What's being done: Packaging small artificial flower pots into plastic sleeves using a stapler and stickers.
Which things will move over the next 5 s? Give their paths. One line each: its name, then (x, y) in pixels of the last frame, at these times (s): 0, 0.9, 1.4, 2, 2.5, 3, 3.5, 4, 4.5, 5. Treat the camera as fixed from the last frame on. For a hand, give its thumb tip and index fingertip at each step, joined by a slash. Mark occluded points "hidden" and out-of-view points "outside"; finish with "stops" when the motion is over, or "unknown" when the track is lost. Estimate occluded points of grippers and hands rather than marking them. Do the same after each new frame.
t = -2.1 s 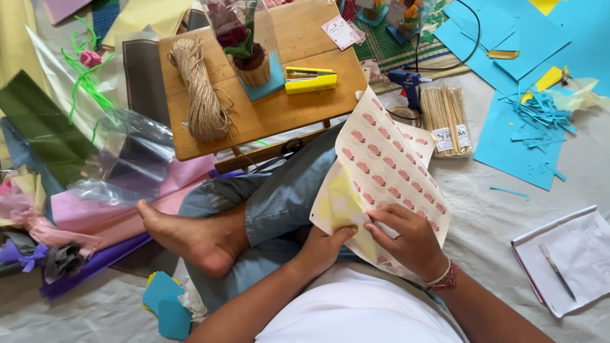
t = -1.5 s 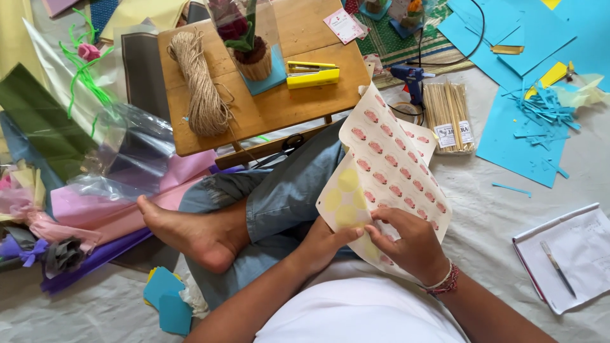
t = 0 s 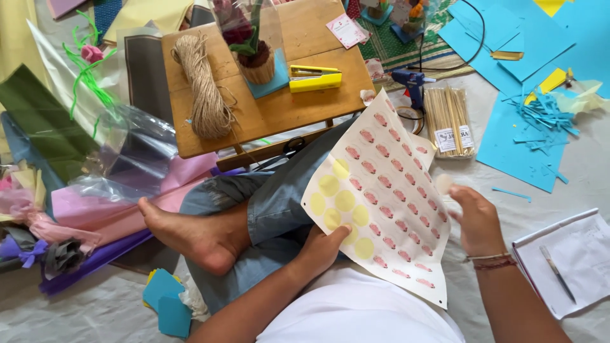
white sheet of pink-printed stickers: (381, 198) (476, 175) (521, 164) stops
round white sticker with pink logo: (443, 184) (563, 186) outside (343, 91) (296, 105) (289, 103) (313, 79) (323, 72) (326, 73) (332, 74)
red tulip pot in clear plastic sleeve: (250, 43) (250, 43) (250, 43) (250, 43) (250, 43) (250, 43) (250, 43) (241, 36) (274, 85) (287, 103)
left hand: (351, 227)/(349, 213) (375, 244)/(380, 227) (360, 153)/(364, 139) (335, 106)/(345, 109) (283, 107)/(290, 115) (275, 101)/(279, 104) (246, 56)/(172, 18) (246, 46)/(213, 24) (263, 73)/(255, 67) (271, 88)/(261, 86)

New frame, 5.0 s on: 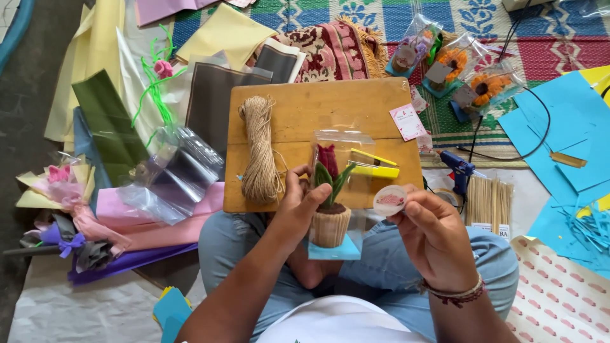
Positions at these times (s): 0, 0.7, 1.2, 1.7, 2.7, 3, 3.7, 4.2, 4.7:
round white sticker with pink logo: (390, 201) (417, 152) (405, 160) (397, 162) (414, 161) (432, 164) (365, 213) (367, 212) (377, 220)
red tulip pot in clear plastic sleeve: (335, 195) (334, 181) (325, 181) (329, 195) (352, 205) (348, 199) (334, 190) (339, 190) (316, 190)
left hand: (325, 187)/(314, 170) (353, 210)/(302, 171) (330, 210)/(297, 159) (350, 215)/(296, 177) (325, 201)/(307, 171) (341, 217)/(320, 167) (330, 211)/(302, 162) (329, 215)/(304, 159) (286, 186)/(310, 173)
right hand: (410, 204)/(400, 208) (397, 207)/(419, 166) (400, 205)/(411, 171) (336, 254)/(395, 175) (368, 229)/(413, 172) (351, 241)/(430, 174) (379, 224)/(380, 218) (379, 209)/(373, 217) (388, 217)/(376, 220)

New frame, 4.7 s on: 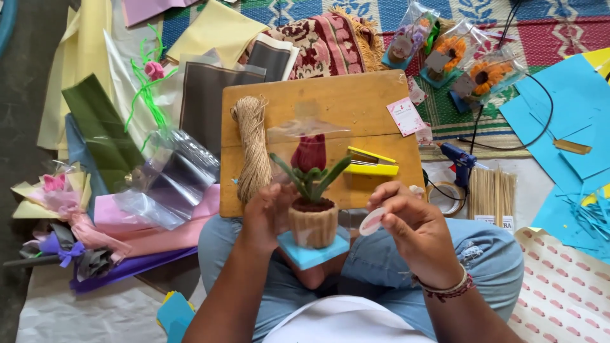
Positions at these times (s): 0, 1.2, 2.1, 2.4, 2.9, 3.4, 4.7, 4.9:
round white sticker with pink logo: (373, 221) (343, 238) (375, 176) (378, 183) (350, 210) (353, 210) (351, 215) (351, 215)
red tulip pot in clear plastic sleeve: (311, 191) (292, 212) (334, 201) (327, 197) (344, 198) stops
left hand: (280, 188)/(304, 173) (273, 185)/(317, 190) (321, 206)/(329, 185) (305, 190)/(334, 190) (331, 205)/(313, 170) (336, 210)/(317, 167) (339, 216)/(310, 169) (336, 214)/(309, 168)
right hand: (385, 218)/(373, 221) (355, 241)/(357, 239) (348, 228)/(382, 191) (385, 210)/(392, 189) (362, 209)/(361, 212) (365, 209)/(364, 213) (361, 215)/(363, 212) (362, 213)/(362, 212)

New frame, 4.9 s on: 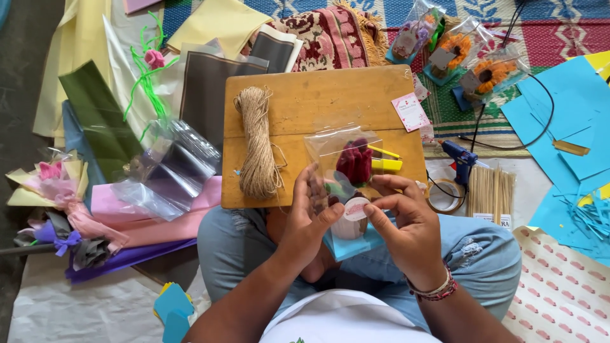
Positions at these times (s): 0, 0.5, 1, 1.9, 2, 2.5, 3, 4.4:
red tulip pot in clear plastic sleeve: (347, 192) (347, 193) (347, 193) (347, 194) (345, 192) (350, 195) (344, 191) (314, 80)
left hand: (342, 207)/(314, 161) (344, 207)/(314, 163) (346, 211)/(314, 165) (345, 211)/(315, 169) (346, 208)/(315, 166) (349, 211)/(321, 167) (333, 200)/(314, 164) (325, 120)/(250, 86)
right hand: (367, 207)/(367, 206) (368, 206)/(368, 205) (368, 206)/(370, 205) (361, 206)/(372, 206) (355, 209)/(373, 203) (355, 204)/(395, 161) (346, 215)/(390, 158) (453, 187)/(467, 181)

